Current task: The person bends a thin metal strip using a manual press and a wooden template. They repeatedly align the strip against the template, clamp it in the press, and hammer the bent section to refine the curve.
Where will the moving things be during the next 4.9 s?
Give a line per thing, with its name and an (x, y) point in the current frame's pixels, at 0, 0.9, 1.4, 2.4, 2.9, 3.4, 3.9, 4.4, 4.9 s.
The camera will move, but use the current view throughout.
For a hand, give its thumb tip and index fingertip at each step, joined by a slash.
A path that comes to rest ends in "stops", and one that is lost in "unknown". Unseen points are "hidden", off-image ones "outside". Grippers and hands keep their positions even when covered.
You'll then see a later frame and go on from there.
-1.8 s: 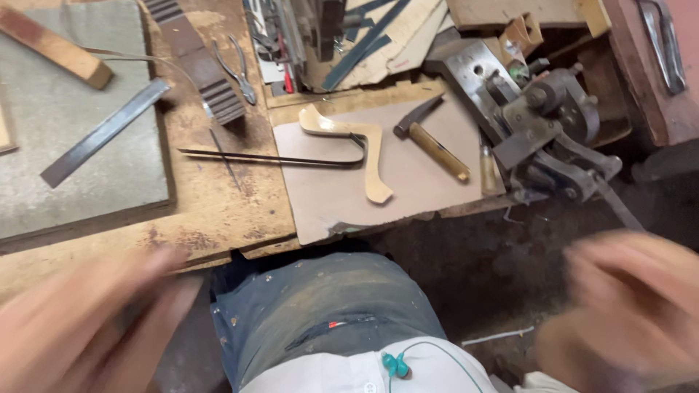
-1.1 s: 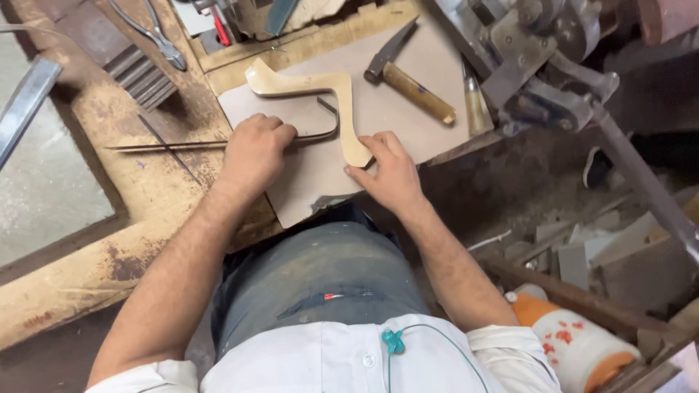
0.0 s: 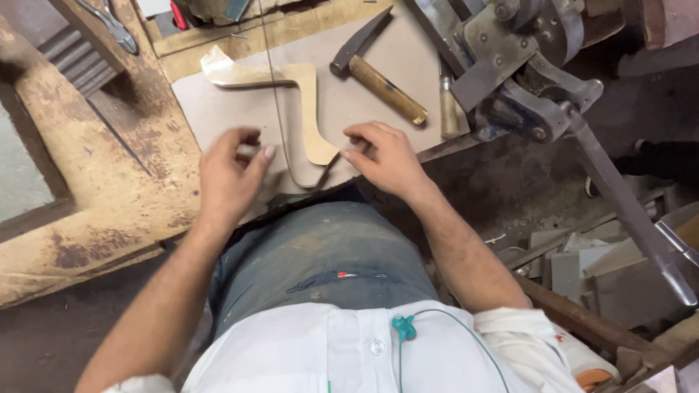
bent dark metal strip: (276, 104) (242, 123) (278, 90) (438, 110) (433, 113) (436, 112) (433, 110) (446, 116) (452, 126)
curved wooden template: (305, 76) (315, 93) (399, 108) (480, 97) (482, 99) (486, 98) (471, 103) (482, 108) (483, 124)
left hand: (275, 150)/(262, 131) (207, 201)/(212, 192) (221, 221)/(233, 195) (399, 146)/(416, 138) (388, 141)/(410, 136) (388, 165)/(406, 144) (403, 135)/(416, 137) (427, 135)/(438, 127) (453, 134)/(451, 139)
right hand: (347, 156)/(347, 134) (338, 174)/(346, 155) (375, 200)/(392, 179) (421, 168)/(424, 166) (419, 171)/(419, 162) (385, 184)/(426, 174) (382, 195)/(419, 184) (387, 198)/(424, 185) (387, 203)/(426, 197)

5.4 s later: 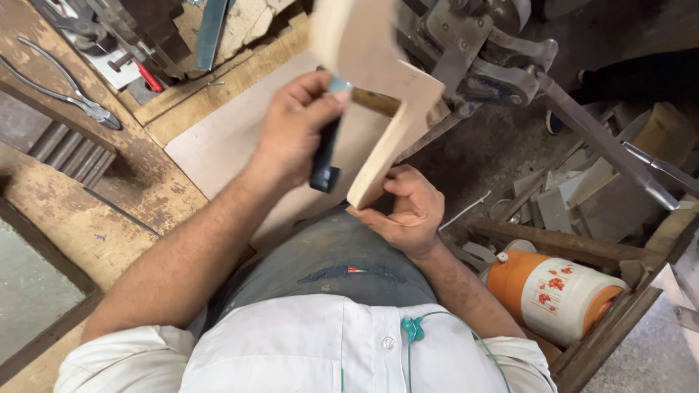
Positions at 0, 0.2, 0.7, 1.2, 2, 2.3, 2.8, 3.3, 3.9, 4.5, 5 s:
bent dark metal strip: (340, 87) (273, 69) (327, 92) (428, 111) (373, 3) (385, 3) outside (385, 0) (401, 9) (396, 23) (404, 19)
curved wooden template: (421, 92) (426, 104) (312, 151) (289, 185) stops
long metal press lever: (607, 144) (607, 144) (607, 144) (607, 144) (590, 194) (622, 207) (628, 215) (659, 222) (654, 233) (664, 238) (659, 237)
left hand: (346, 96)/(347, 89) (281, 94)/(280, 84) (303, 143)/(310, 132) (347, 160)/(339, 134) (344, 39)/(347, 28) (365, 29)/(367, 16) (367, 20)/(371, 11) (369, 23)/(375, 9) (370, 38)/(386, 17) (359, 51)/(381, 31) (352, 51)/(380, 36)
right hand: (359, 214)/(385, 184) (374, 210)/(397, 187) (348, 201)/(353, 164) (410, 130)/(396, 110) (566, 214)/(607, 206) (623, 248)/(661, 250) (597, 235)/(630, 238) (578, 218)/(592, 217) (574, 236)/(598, 227) (584, 244)/(602, 244) (573, 243)/(591, 238)

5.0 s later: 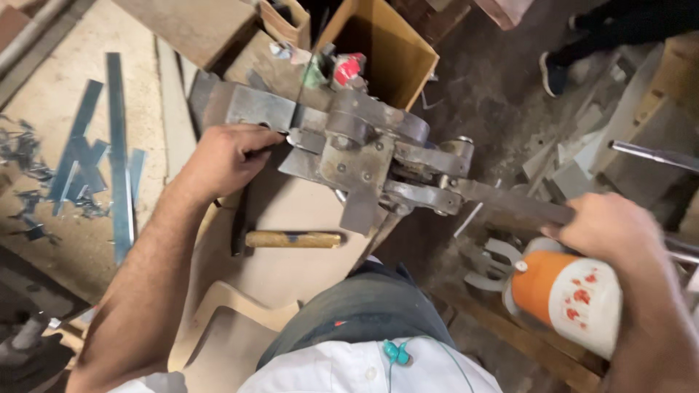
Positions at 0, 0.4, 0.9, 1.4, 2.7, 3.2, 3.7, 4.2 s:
bent dark metal strip: (294, 118) (292, 126) (225, 194) (194, 245) (237, 228) (235, 230) (238, 227) (246, 121)
curved wooden template: (221, 293) (221, 293) (221, 293) (173, 255) (228, 224) (229, 224) (229, 222) (246, 230)
long metal press lever: (573, 218) (575, 220) (327, 188) (327, 188) (327, 188) (327, 188) (327, 188) (493, 160)
left hand: (264, 157)/(279, 137) (265, 163)/(282, 144) (216, 240)/(225, 216) (219, 266)/(199, 254) (255, 276)/(246, 257) (255, 277)/(242, 252) (252, 265)/(245, 248) (242, 161)/(241, 150)
right hand: (545, 234)/(565, 221) (555, 233)/(589, 224) (469, 185)/(493, 150) (258, 278)/(247, 252) (276, 298)/(267, 268) (283, 296)/(269, 269) (278, 307)/(265, 257) (438, 161)/(454, 114)

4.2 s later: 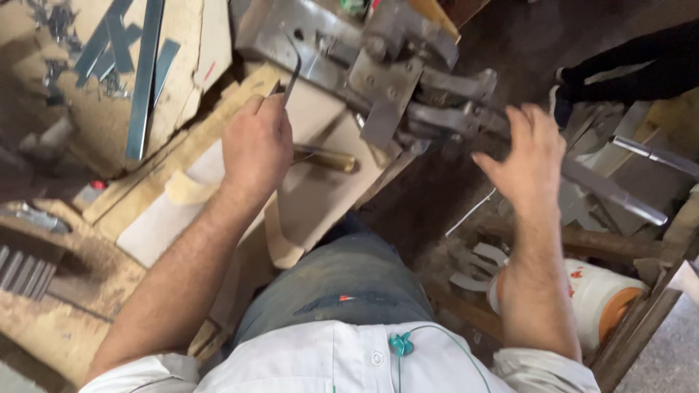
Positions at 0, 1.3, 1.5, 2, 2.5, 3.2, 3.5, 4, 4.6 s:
bent dark metal strip: (297, 68) (339, 26) (340, 26) (339, 30) (342, 35) (351, 39) (347, 47) (346, 51) (225, 169)
long metal press lever: (568, 169) (613, 186) (614, 193) (613, 190) (619, 191) (622, 200) (626, 205) (618, 192) (483, 162)
left hand: (282, 111)/(284, 99) (319, 69)/(324, 45) (315, 71)/(327, 43) (310, 80)/(331, 44) (309, 81)/(336, 45) (298, 80)/(336, 51) (291, 77)/(334, 58) (291, 72)/(338, 56) (219, 217)/(217, 191)
right hand: (480, 157)/(513, 111) (543, 179)/(549, 175) (550, 183)/(559, 173) (553, 183)/(561, 175) (559, 184)/(559, 171) (565, 198)/(568, 187) (561, 197)/(565, 183) (548, 190)/(567, 176) (353, 203)/(358, 184)

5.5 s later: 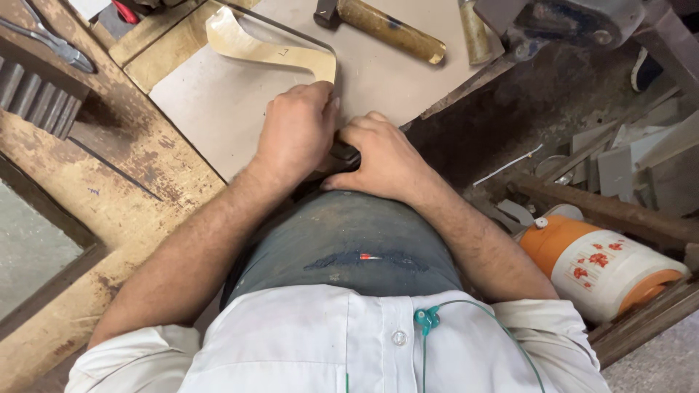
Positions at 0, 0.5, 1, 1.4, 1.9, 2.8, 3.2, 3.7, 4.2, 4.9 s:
bent dark metal strip: (333, 55) (372, 38) (339, 30) (352, 26) (414, 25) (428, 38) (432, 37) (431, 38) (378, 30) outside
curved wooden template: (323, 63) (357, 61) (368, 64) (443, 40) (466, 22) (491, 23) (491, 24) (492, 25) (477, 36) (275, 82)
long metal press lever: (677, 60) (677, 60) (677, 60) (677, 60) (677, 60) (677, 60) (677, 60) (677, 60) (677, 60) outside
left hand: (334, 101)/(328, 98) (353, 98)/(367, 94) (317, 83)/(323, 72) (324, 81)/(334, 78) (381, 69)/(394, 67) (404, 68)/(411, 74) (411, 63)/(424, 61) (415, 63)/(428, 40) (364, 77)/(373, 38) outside
right hand: (329, 184)/(343, 151) (347, 169)/(361, 155) (335, 162)/(365, 129) (382, 141)/(403, 133) (369, 158)/(396, 114) (377, 160)/(414, 137) (377, 166)/(416, 140) (378, 171)/(415, 138) (407, 154)/(430, 125) (600, 91)/(680, 50)

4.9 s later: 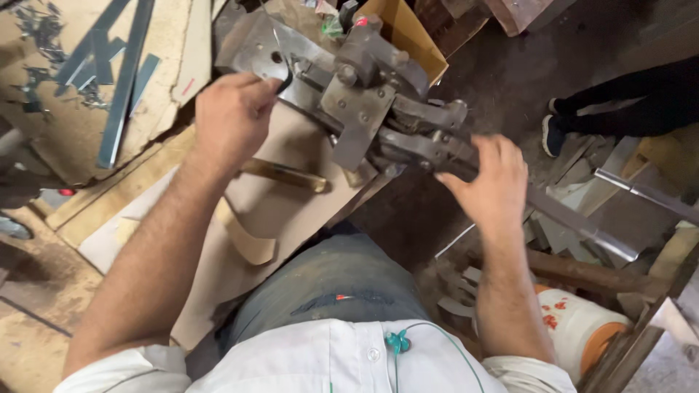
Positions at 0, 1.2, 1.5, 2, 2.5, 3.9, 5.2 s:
bent dark metal strip: (288, 74) (294, 58) (295, 62) (293, 67) (273, 95) (226, 171) (243, 171)
curved wooden template: (225, 210) (225, 210) (225, 210) (225, 210) (225, 210) (226, 158) (235, 154)
long metal press lever: (544, 203) (544, 208) (553, 209) (559, 209) (508, 186) (483, 150) (483, 150)
left hand: (272, 97)/(279, 86) (256, 80)/(278, 65) (252, 85)/(279, 67) (253, 81)/(277, 71) (227, 139)/(251, 120) (257, 205)/(245, 186) (264, 205)/(267, 203)
right hand: (445, 176)/(475, 148) (480, 198)/(491, 191) (485, 198)/(492, 191) (487, 192)/(489, 186) (448, 172)/(470, 146) (273, 221)/(265, 201) (276, 226)/(268, 201)

